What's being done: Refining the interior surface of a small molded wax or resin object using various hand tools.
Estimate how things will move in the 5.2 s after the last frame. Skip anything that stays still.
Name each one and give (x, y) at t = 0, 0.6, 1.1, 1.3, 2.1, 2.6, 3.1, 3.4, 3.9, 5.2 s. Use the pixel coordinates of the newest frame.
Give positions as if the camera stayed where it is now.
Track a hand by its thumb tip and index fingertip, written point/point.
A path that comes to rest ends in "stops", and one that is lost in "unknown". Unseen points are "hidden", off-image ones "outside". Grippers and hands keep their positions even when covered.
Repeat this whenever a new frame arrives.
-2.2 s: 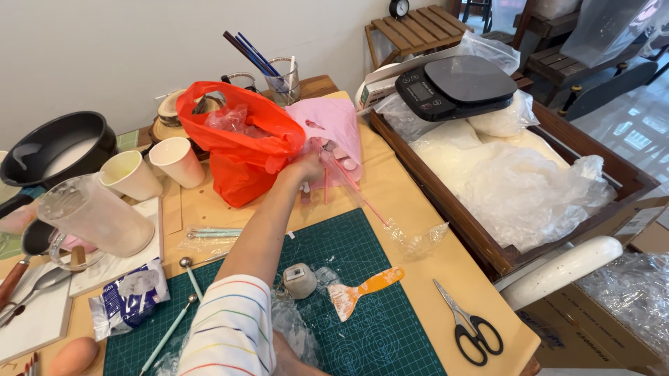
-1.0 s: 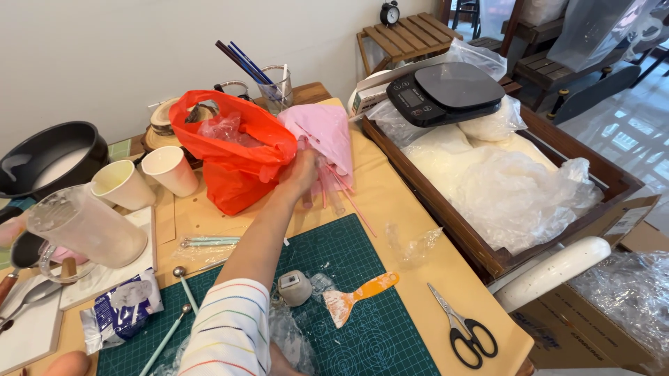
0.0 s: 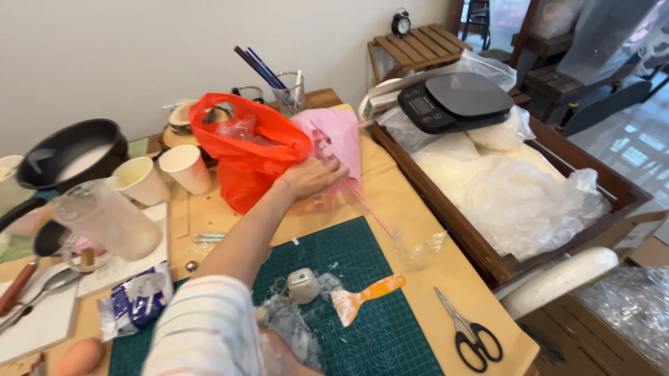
pink plastic sculpting tool: hidden outside (176, 313) (164, 360) (188, 343) (190, 346) (198, 367) (197, 369) (191, 352) (196, 370)
small round beige molded dish: hidden (265, 331) (255, 335) (260, 333) (265, 333) (250, 351) (258, 345) (257, 347) (249, 358) (253, 356)
left hand: (329, 179)/(341, 169) (54, 353)/(68, 342) (166, 330)/(174, 323) (151, 348)/(168, 325) (204, 346)/(205, 345) (203, 346)/(203, 341) (216, 363)/(209, 361) (214, 365)/(207, 366) (201, 355)/(204, 346) (206, 364)/(202, 359)
right hand: (254, 341)/(231, 342) (274, 302)/(243, 313) (267, 305)/(234, 321) (272, 306)/(240, 316) (274, 301)/(247, 317) (257, 313)/(227, 338) (266, 311)/(242, 324) (265, 314)/(241, 325) (255, 320)/(229, 343) (260, 318)/(237, 337)

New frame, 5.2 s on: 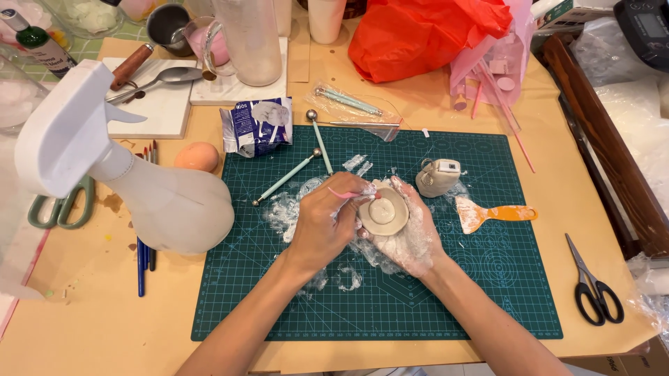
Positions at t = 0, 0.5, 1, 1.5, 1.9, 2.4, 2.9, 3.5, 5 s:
pink plastic sculpting tool: (351, 196) (351, 204) (348, 195) (348, 195) (349, 198) (350, 198) (350, 201) (352, 201) (356, 210)
small round beige molded dish: (384, 211) (385, 210) (388, 208) (386, 210) (387, 210) (388, 209) (390, 206) (392, 204) (396, 199)
left hand: (359, 196)/(364, 188) (358, 202)/(366, 190) (362, 200)/(359, 194) (363, 199)/(362, 196) (367, 201)/(363, 199) (370, 200)/(362, 199) (369, 202)/(369, 200) (371, 201)/(367, 199) (376, 207)/(374, 200)
right hand: (400, 179)/(373, 188) (402, 177)/(374, 188) (406, 179)/(376, 187) (406, 181)/(372, 187) (407, 182)/(373, 186) (408, 181)/(373, 185) (411, 179)/(375, 182) (413, 178)/(379, 180) (421, 178)/(384, 171)

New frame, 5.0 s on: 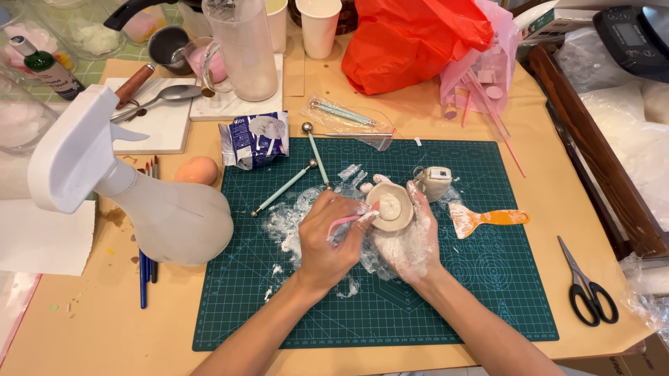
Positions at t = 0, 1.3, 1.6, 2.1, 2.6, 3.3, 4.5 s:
pink plastic sculpting tool: (350, 218) (355, 218) (349, 211) (344, 210) (368, 243) (335, 190) (356, 210)
small round beige molded dish: (390, 207) (382, 216) (384, 216) (383, 221) (391, 215) (376, 212) (388, 204)
left hand: (369, 215)/(367, 209) (374, 217)/(372, 210) (367, 215)/(370, 209) (363, 212)/(358, 208) (383, 241)/(387, 232) (348, 188)/(352, 195) (370, 216)/(369, 212)
right hand: (414, 186)/(378, 180) (401, 190)/(371, 193) (401, 191)/(375, 190) (400, 196)/(370, 190) (410, 190)/(379, 192) (399, 186)/(367, 188) (407, 181)/(384, 183)

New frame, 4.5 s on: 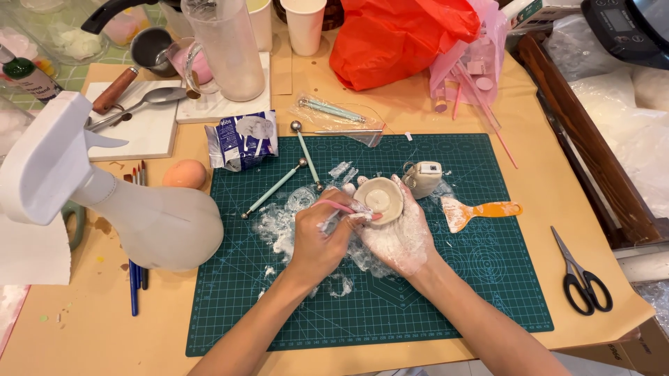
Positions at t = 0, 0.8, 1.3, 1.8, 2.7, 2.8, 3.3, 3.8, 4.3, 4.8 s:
pink plastic sculpting tool: (346, 209) (344, 209) (341, 206) (342, 205) (341, 205) (343, 206) (335, 198) (341, 203) (343, 208) (339, 199)
left hand: (360, 215)/(359, 211) (358, 214)/(358, 211) (355, 213)/(356, 211) (353, 210)/(356, 210) (351, 208)/(350, 204) (353, 211)/(353, 208) (349, 205)/(352, 201) (349, 210)/(347, 208) (353, 215)/(347, 213) (347, 206)/(351, 198)

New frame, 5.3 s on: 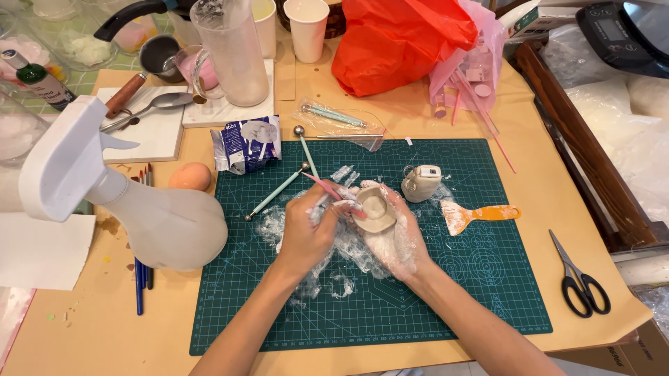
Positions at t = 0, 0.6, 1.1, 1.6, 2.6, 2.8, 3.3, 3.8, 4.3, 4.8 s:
pink plastic sculpting tool: (334, 194) (335, 192) (335, 191) (338, 193) (340, 194) (343, 192) (341, 191) (325, 185) (342, 193) (342, 193)
left hand: (345, 202)/(349, 198) (344, 201)/(346, 196) (345, 201)/(343, 198) (348, 202)/(345, 198) (343, 204)/(345, 200) (344, 204)/(347, 197) (344, 204)/(347, 197) (335, 193)/(339, 190) (346, 204)/(349, 196) (345, 205)/(350, 196)
right hand: (388, 190)/(367, 187) (388, 190)/(366, 187) (387, 190)/(366, 187) (385, 190)/(366, 188) (381, 193)/(363, 191) (381, 192)/(363, 191) (381, 193)/(363, 192) (390, 184)/(357, 199) stops

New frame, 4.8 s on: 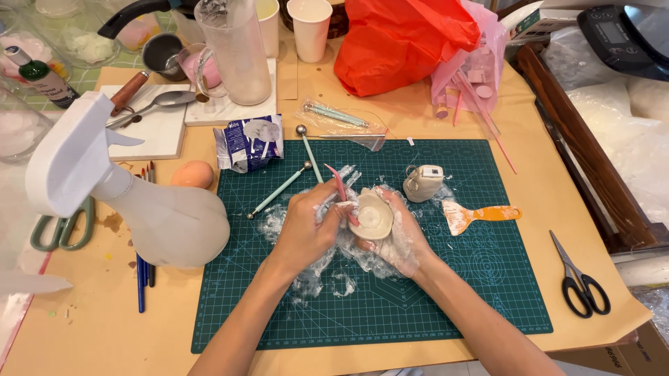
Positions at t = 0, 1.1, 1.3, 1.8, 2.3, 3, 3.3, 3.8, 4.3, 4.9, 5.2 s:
pink plastic sculpting tool: (343, 193) (336, 193) (340, 193) (341, 193) (343, 193) (341, 194) (320, 186) (335, 214) (342, 215) (361, 234) (362, 231)
small round beige molded dish: (371, 215) (372, 217) (372, 218) (373, 220) (373, 221) (370, 223) (369, 215) (381, 205) (376, 211) (381, 206) (381, 206)
left hand: (346, 204)/(350, 196) (345, 203)/(347, 198) (346, 203)/(348, 197) (347, 203)/(349, 198) (347, 205)/(351, 198) (346, 206)/(348, 199) (338, 199)/(340, 193) (358, 209)/(356, 201) (362, 215)/(367, 207) (376, 232)/(381, 220) (375, 232)/(381, 221)
right hand: (384, 186)/(360, 202) (384, 187)/(361, 204) (384, 187)/(360, 205) (382, 188)/(360, 205) (381, 189)/(359, 206) (380, 190)/(358, 204) (389, 188)/(356, 195) (401, 187)/(366, 179) (396, 192)/(366, 187) (401, 189)/(380, 183) (400, 190)/(379, 184)

